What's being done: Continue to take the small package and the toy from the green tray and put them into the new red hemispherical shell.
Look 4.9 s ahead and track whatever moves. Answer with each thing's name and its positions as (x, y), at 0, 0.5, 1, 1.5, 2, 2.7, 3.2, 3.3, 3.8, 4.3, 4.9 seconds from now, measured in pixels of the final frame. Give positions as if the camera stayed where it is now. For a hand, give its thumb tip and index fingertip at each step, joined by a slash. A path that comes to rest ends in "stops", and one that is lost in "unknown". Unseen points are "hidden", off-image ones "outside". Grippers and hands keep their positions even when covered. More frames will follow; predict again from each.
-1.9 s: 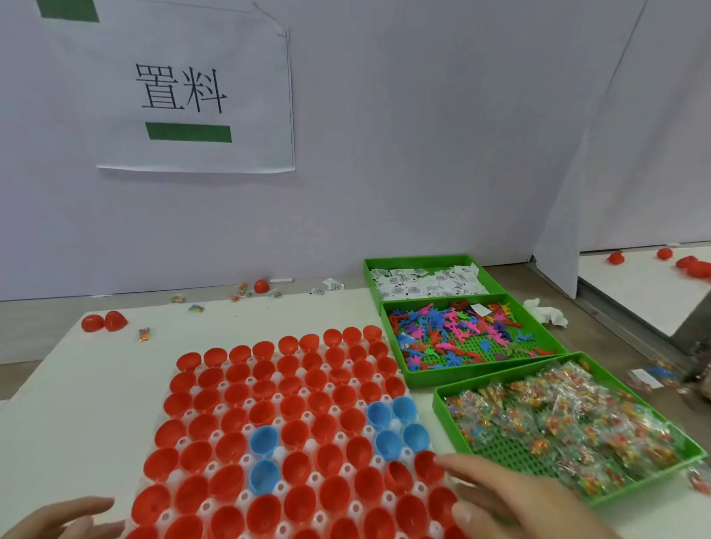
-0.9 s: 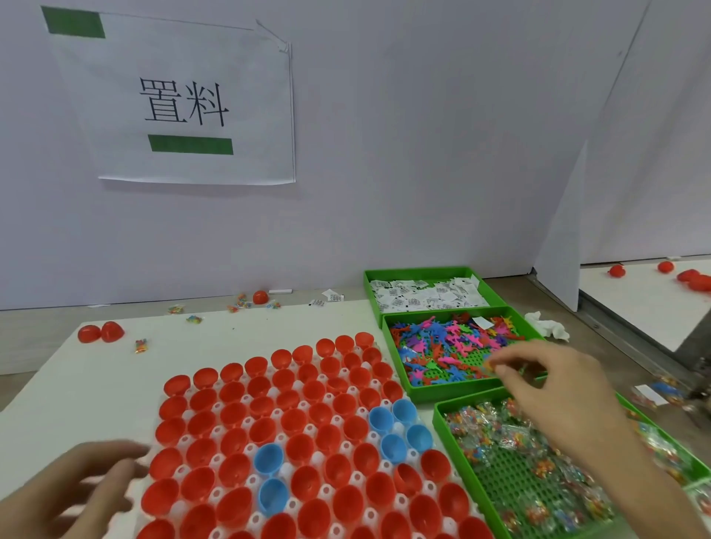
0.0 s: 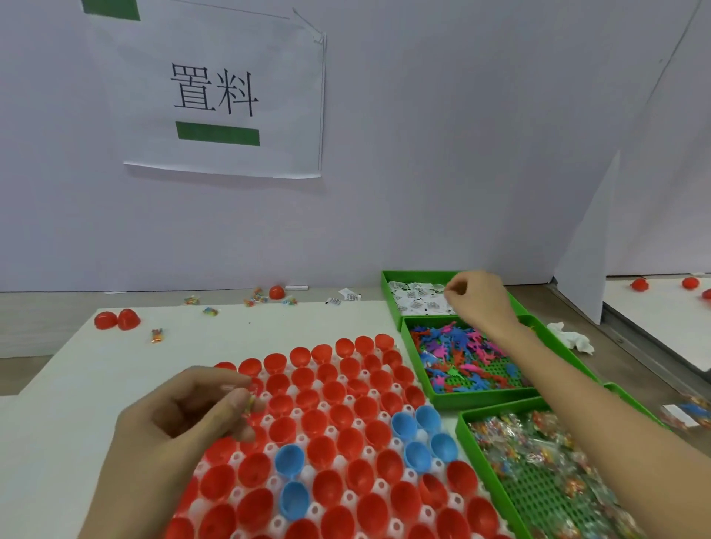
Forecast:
small clear candy packet: (249, 405) (276, 372) (304, 339) (333, 305) hidden hidden hidden hidden hidden (355, 326) hidden
folded white paper slip: hidden hidden (425, 271) (359, 280) (350, 296) (341, 315) (338, 316) (338, 317) (355, 306) (344, 303) (241, 302)
small red plastic toy: hidden hidden hidden hidden hidden hidden hidden (448, 333) (367, 312) (346, 316) (231, 315)
left hand: (245, 409)/(253, 386) (249, 410)/(253, 392) (328, 296)/(333, 277) (350, 320)/(352, 285) (350, 307)/(353, 283) (332, 309)/(346, 298) (323, 304)/(346, 299) (323, 309)/(346, 300) (349, 309)/(358, 288) (343, 304)/(365, 305) (241, 314)/(241, 258)
right hand: (447, 291)/(443, 293) (463, 305)/(456, 313) (420, 271)/(423, 262) (350, 298)/(350, 271) (333, 312)/(322, 288) (446, 373)/(439, 364) (445, 353)/(441, 347) (445, 334)/(439, 331) (375, 311)/(375, 300) (350, 310)/(351, 307) (237, 309)/(233, 300)

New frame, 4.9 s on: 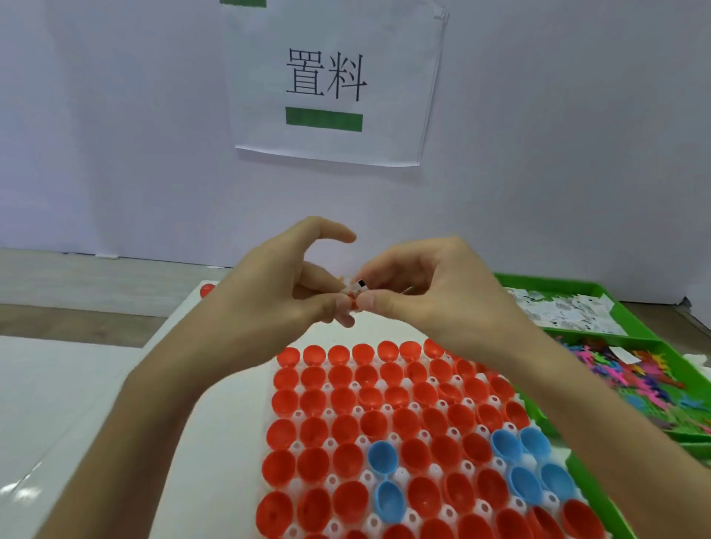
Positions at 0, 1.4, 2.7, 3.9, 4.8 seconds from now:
folded white paper slip: (357, 288) (282, 373) hidden hidden hidden
small red plastic toy: (353, 300) (282, 376) (279, 375) hidden hidden
folded white paper slip: hidden hidden hidden (475, 337) (449, 326)
left hand: (355, 300)/(360, 242) (279, 364)/(291, 353) (281, 363)/(292, 351) (472, 338)/(468, 344) (445, 324)/(452, 330)
right hand: (353, 295)/(350, 286) (292, 358)/(276, 363) (285, 360)/(279, 364) (455, 358)/(453, 321) (538, 383)/(542, 381)

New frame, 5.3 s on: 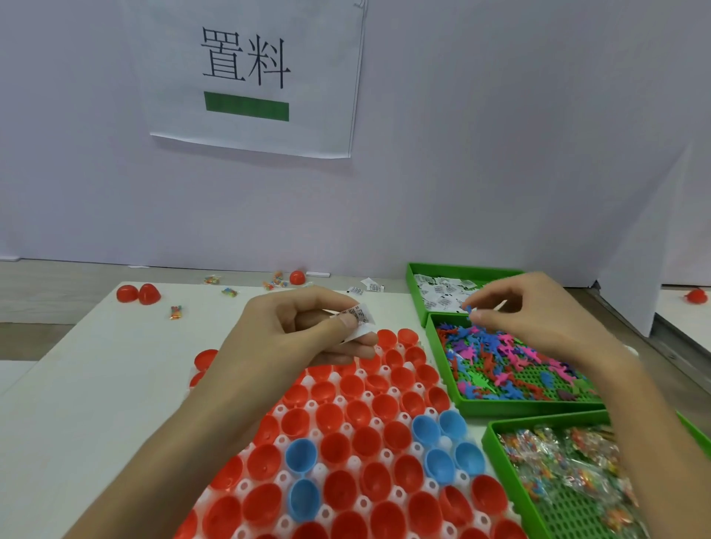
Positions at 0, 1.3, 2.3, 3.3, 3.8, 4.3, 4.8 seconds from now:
folded white paper slip: (359, 321) (376, 298) (378, 298) (406, 304) (390, 315) (381, 299) (353, 282)
small blue plastic toy: (472, 313) (379, 301) (382, 298) (409, 308) (397, 317) (390, 302) (363, 287)
small clear candy packet: hidden hidden (534, 390) (407, 273) (402, 279) (385, 279) hidden
left hand: (354, 318)/(366, 314) (365, 309)/(379, 290) (370, 306)/(388, 287) (398, 314)/(407, 289) (387, 318)/(374, 302) (382, 305)/(375, 266) (354, 286)/(352, 260)
right hand: (465, 315)/(460, 307) (473, 343)/(475, 346) (530, 401)/(522, 377) (419, 271)/(432, 259) (412, 270)/(423, 254) (396, 281)/(387, 266) (351, 301)/(361, 279)

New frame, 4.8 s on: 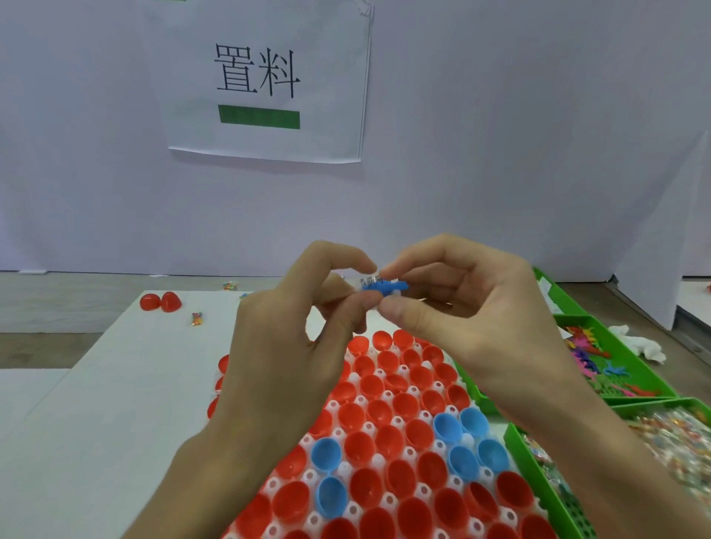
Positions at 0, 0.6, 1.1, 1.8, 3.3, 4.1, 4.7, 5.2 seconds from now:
folded white paper slip: (375, 282) (310, 265) (262, 335) (252, 373) hidden hidden hidden hidden
small blue plastic toy: (386, 287) (309, 273) (257, 345) (255, 377) hidden hidden hidden hidden
folded white paper slip: hidden hidden hidden hidden (495, 275) (411, 344) (415, 337) (406, 323)
left hand: (376, 286)/(373, 261) (316, 282)/(301, 276) (225, 338)/(228, 309) (250, 372)/(254, 360) (341, 332)/(345, 323) (407, 342)/(412, 349) (412, 337)/(413, 344) (401, 328)/(415, 318)
right hand: (375, 301)/(383, 279) (307, 274)/(324, 246) (263, 343)/(255, 327) (256, 384)/(234, 369) (481, 275)/(482, 290) (418, 357)/(400, 301) (480, 378)/(486, 370) (424, 334)/(431, 324)

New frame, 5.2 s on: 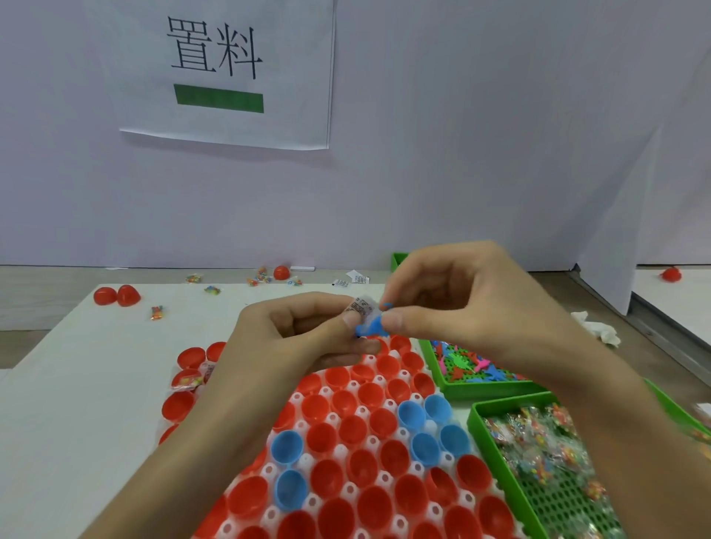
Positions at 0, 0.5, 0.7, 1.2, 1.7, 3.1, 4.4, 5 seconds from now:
folded white paper slip: (362, 310) (362, 318) (352, 309) (361, 303) (353, 294) (309, 270) (336, 281) (253, 345)
small blue plastic toy: (372, 326) (371, 325) (362, 314) (363, 314) (359, 305) (328, 279) (320, 279) (243, 355)
small clear candy packet: hidden hidden hidden hidden (520, 435) (359, 263) (331, 273) hidden
left hand: (356, 316)/(372, 305) (367, 338)/(374, 321) (361, 326)/(366, 309) (363, 319)/(370, 305) (352, 305)/(366, 302) (320, 277)/(330, 281) (311, 282)/(319, 276) (233, 352)/(249, 330)
right hand: (379, 322)/(385, 310) (379, 295)/(389, 301) (453, 327)/(460, 338) (492, 451)/(498, 441) (538, 449)/(519, 442) (363, 239)/(371, 228) (316, 288)/(326, 262) (250, 356)/(236, 342)

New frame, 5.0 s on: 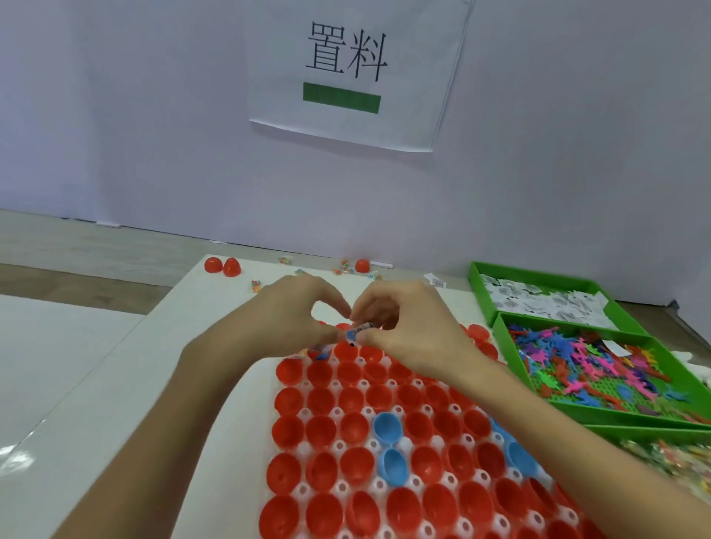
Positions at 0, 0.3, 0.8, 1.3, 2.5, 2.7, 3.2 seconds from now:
folded white paper slip: (361, 328) (348, 342) (347, 343) hidden hidden hidden hidden
small blue plastic toy: (351, 336) (340, 349) (340, 348) (341, 354) hidden hidden hidden
folded white paper slip: hidden hidden hidden hidden hidden (564, 307) (584, 303)
left hand: (343, 331)/(355, 314) (325, 326)/(347, 329) (319, 329)/(342, 334) (320, 333)/(338, 348) (394, 297)/(411, 302) (419, 304)/(437, 312) (453, 320)/(471, 329)
right hand: (358, 337)/(350, 322) (348, 349)/(336, 340) (350, 349)/(335, 338) (350, 346)/(336, 336) (557, 312)/(556, 316) (559, 309)/(560, 308) (576, 300)/(576, 298)

